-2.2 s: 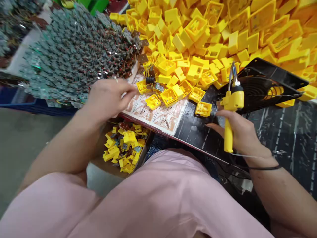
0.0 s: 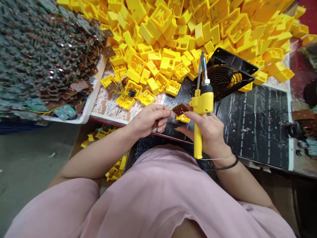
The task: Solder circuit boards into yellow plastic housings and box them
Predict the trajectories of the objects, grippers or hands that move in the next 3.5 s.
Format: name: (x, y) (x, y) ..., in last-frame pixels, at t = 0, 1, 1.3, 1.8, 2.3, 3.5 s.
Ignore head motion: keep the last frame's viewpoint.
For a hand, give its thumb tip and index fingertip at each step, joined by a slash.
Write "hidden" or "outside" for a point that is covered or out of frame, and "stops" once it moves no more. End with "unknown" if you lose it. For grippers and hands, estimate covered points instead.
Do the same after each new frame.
yellow soldering gun: (202, 108) (206, 112) (203, 116) (203, 114) (258, 137) (219, 143)
small wired circuit board: (181, 109) (186, 123) (181, 123) hidden hidden hidden
left hand: (180, 117)/(173, 120) (176, 126)/(185, 114) (180, 109)/(179, 113) (173, 117)/(173, 118) (175, 114)/(174, 116) (173, 118)/(171, 120)
right hand: (179, 127)/(182, 115) (178, 129)/(189, 118) (178, 129)/(185, 120) (185, 131)/(189, 119) (294, 148)/(267, 129) (210, 145)/(221, 147)

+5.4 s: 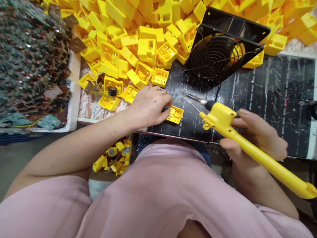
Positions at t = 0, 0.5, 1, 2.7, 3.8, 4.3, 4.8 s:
yellow soldering gun: (225, 126) (225, 120) (224, 115) (222, 142) (217, 138) (215, 134) (203, 135)
yellow plastic housing: (175, 115) (121, 142) hidden hidden hidden hidden hidden
yellow plastic housing: (113, 87) (113, 87) (113, 87) (174, 115) stops
left hand: (165, 107)/(166, 105) (131, 140)/(140, 133) (162, 111)/(159, 103) (163, 114)/(161, 116) (164, 114)/(162, 115) (165, 107)/(164, 110) (166, 106)/(164, 109)

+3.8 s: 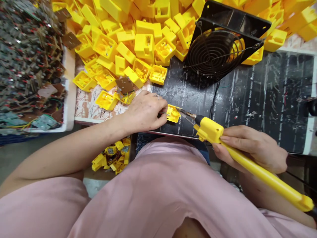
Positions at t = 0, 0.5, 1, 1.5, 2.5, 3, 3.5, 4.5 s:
yellow soldering gun: (216, 136) (215, 132) (203, 133) (221, 119) (211, 107) (180, 57) (190, 70) (199, 102)
yellow plastic housing: (173, 114) (172, 113) (173, 113) (175, 113) (193, 117) hidden hidden hidden
yellow plastic housing: hidden hidden hidden hidden hidden hidden (174, 93) (166, 117)
yellow plastic housing: (158, 74) (158, 74) (158, 74) (158, 74) (158, 74) (158, 74) (148, 78) (166, 100)
left hand: (163, 113)/(161, 113) (164, 105)/(164, 108) (165, 104)/(163, 107) (168, 106)/(167, 104) (170, 121)/(180, 103) (100, 127)/(92, 127) (154, 86)/(155, 73) (124, 86)/(118, 87)
right hand: (214, 143)/(219, 139) (209, 136)/(223, 120) (198, 137)/(207, 142) (200, 137)/(207, 115) (190, 125)/(190, 116) (165, 95)/(165, 79) (174, 100)/(173, 88) (178, 128)/(182, 115)

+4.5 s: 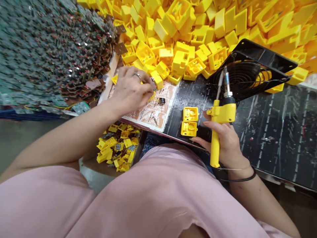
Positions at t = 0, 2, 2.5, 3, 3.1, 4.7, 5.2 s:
yellow soldering gun: (220, 117) (217, 152) (223, 150) (227, 146) (227, 146) (241, 129) (203, 94)
left hand: (154, 91)/(147, 91) (178, 120)/(175, 123) (179, 119)/(175, 123) (174, 121)/(172, 122) (174, 121)/(171, 122) (183, 113)/(182, 115) (163, 93)/(158, 98)
right hand: (194, 137)/(202, 125) (211, 156)/(220, 159) (220, 155)/(225, 156) (223, 150)/(238, 138) (222, 150)/(237, 139) (221, 150)/(227, 131) (189, 112)/(189, 103)

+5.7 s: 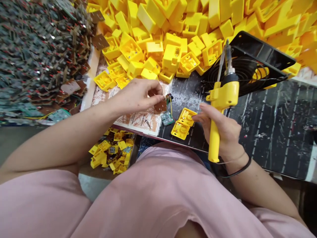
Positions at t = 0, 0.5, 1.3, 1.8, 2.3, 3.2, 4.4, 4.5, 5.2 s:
yellow soldering gun: (221, 100) (201, 96) (215, 106) (254, 147) (245, 145) (231, 141) (234, 137) (235, 137) (197, 111)
yellow plastic housing: (188, 117) (188, 117) (187, 117) (188, 117) (188, 117) (188, 117) (188, 117) (188, 117) (192, 121)
small wired circuit board: (160, 106) (175, 112) hidden hidden hidden hidden hidden hidden (181, 128)
left hand: (164, 94)/(159, 98) (165, 94)/(158, 99) (179, 100)/(180, 103) (177, 113)/(174, 116) (178, 114)/(173, 117) (181, 107)/(181, 110) (181, 110)/(177, 113) (182, 110)/(177, 113) (158, 93)/(167, 87)
right hand: (200, 119)/(196, 108) (180, 113)/(178, 110) (190, 129)/(198, 112) (273, 154)/(268, 135) unknown

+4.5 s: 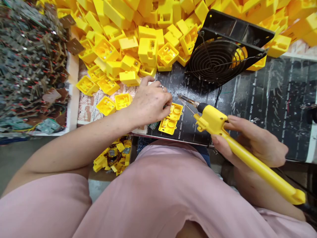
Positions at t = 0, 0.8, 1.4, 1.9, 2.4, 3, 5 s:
yellow soldering gun: (216, 126) (182, 104) (192, 113) (195, 110) (198, 111) (207, 108) hidden
yellow plastic housing: (168, 125) (171, 126) (181, 134) (176, 133) stops
yellow plastic housing: (175, 111) (178, 115) (180, 119) (178, 117) stops
yellow plastic housing: (122, 101) (123, 102) (123, 103) (139, 95) (135, 97) (170, 95) (176, 102)
small wired circuit board: hidden (146, 94) (134, 111) (146, 103) (146, 103) hidden hidden
left hand: (168, 104)/(165, 108) (140, 91)/(150, 84) (133, 104)/(135, 101) (129, 87)/(133, 90) (138, 104)/(133, 89) (160, 95)/(179, 95) (167, 103)/(166, 106)
right hand: (209, 134)/(227, 118) (166, 131)/(168, 114) (178, 143)/(178, 124) (178, 144)/(180, 120) (180, 142)/(182, 121) (179, 144)/(187, 120) unknown

